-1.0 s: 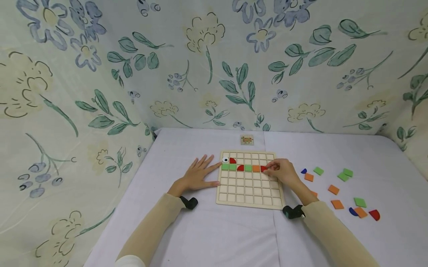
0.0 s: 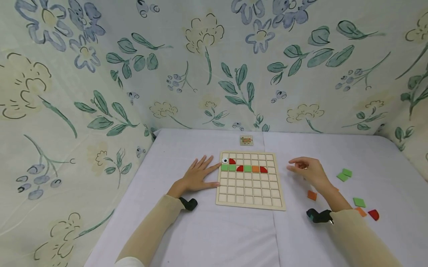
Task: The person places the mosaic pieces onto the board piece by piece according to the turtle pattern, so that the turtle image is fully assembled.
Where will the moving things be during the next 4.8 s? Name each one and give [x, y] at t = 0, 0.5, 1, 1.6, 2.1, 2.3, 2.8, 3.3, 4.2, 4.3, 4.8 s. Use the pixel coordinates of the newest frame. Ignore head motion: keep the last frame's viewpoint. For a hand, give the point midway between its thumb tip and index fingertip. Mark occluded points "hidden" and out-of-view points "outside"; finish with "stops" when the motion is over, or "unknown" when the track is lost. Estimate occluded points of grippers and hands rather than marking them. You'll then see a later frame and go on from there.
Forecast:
green square tile: [318, 171] [318, 171] [318, 170] [318, 171] [317, 172] [317, 170] [306, 165] [276, 165] [237, 171] [236, 172] [233, 174]
right hand: [293, 165] [320, 165] [325, 171] [324, 173] [323, 173] [324, 173] [311, 168] [281, 167] [241, 173] [239, 173] [235, 174]

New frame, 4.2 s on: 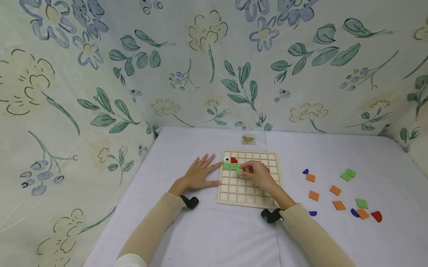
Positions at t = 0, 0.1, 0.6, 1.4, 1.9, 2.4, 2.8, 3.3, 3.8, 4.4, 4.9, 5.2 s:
right hand: [243, 172] [241, 172] [237, 173] [236, 174] [237, 173] [255, 167] [283, 165] [309, 172] [317, 178] [317, 180] [315, 178] [312, 175]

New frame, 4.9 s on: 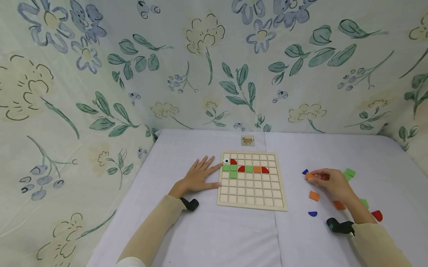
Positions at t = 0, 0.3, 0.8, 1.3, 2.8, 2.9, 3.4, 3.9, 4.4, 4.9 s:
orange square tile: [310, 177] [306, 173] [285, 172] [263, 172] [241, 175] stops
right hand: [314, 178] [311, 175] [290, 173] [267, 173] [245, 176] [244, 176] [244, 176] [246, 174] [265, 174] [296, 182]

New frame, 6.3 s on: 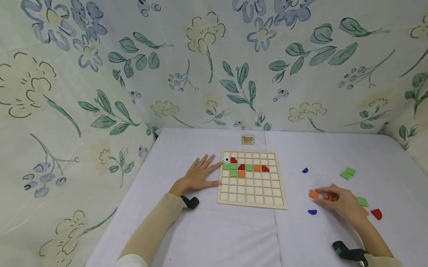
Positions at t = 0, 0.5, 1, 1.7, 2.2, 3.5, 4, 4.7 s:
orange square tile: [314, 194] [313, 194] [312, 192] [294, 181] [275, 175] [249, 174] stops
right hand: [321, 197] [321, 197] [319, 194] [300, 184] [280, 177] [254, 175] stops

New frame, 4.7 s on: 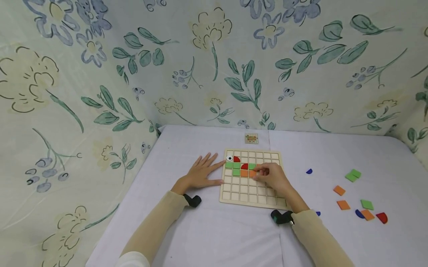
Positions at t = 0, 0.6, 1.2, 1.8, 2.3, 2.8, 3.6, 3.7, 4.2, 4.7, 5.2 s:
green square tile: [366, 204] [366, 204] [366, 204] [366, 204] [366, 204] [368, 204] [367, 204] [367, 204] [367, 203] [366, 201] [348, 189]
right hand: [258, 174] [281, 170] [326, 177] [361, 191] [377, 199] [378, 204] [377, 205] [377, 204] [376, 204] [373, 201] [354, 193]

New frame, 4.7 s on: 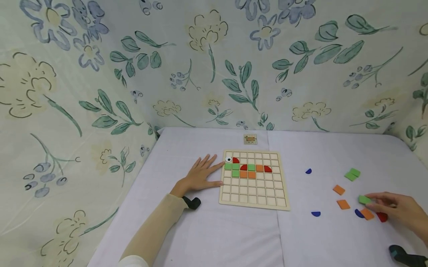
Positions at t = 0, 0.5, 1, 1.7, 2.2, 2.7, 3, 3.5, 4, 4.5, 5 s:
green square tile: [364, 200] [346, 188] [315, 182] [281, 176] [268, 174] [262, 174] stops
right hand: [373, 200] [353, 192] [322, 184] [287, 178] [273, 175] [268, 175] [267, 176] [266, 176] [266, 176] [269, 171] [303, 168]

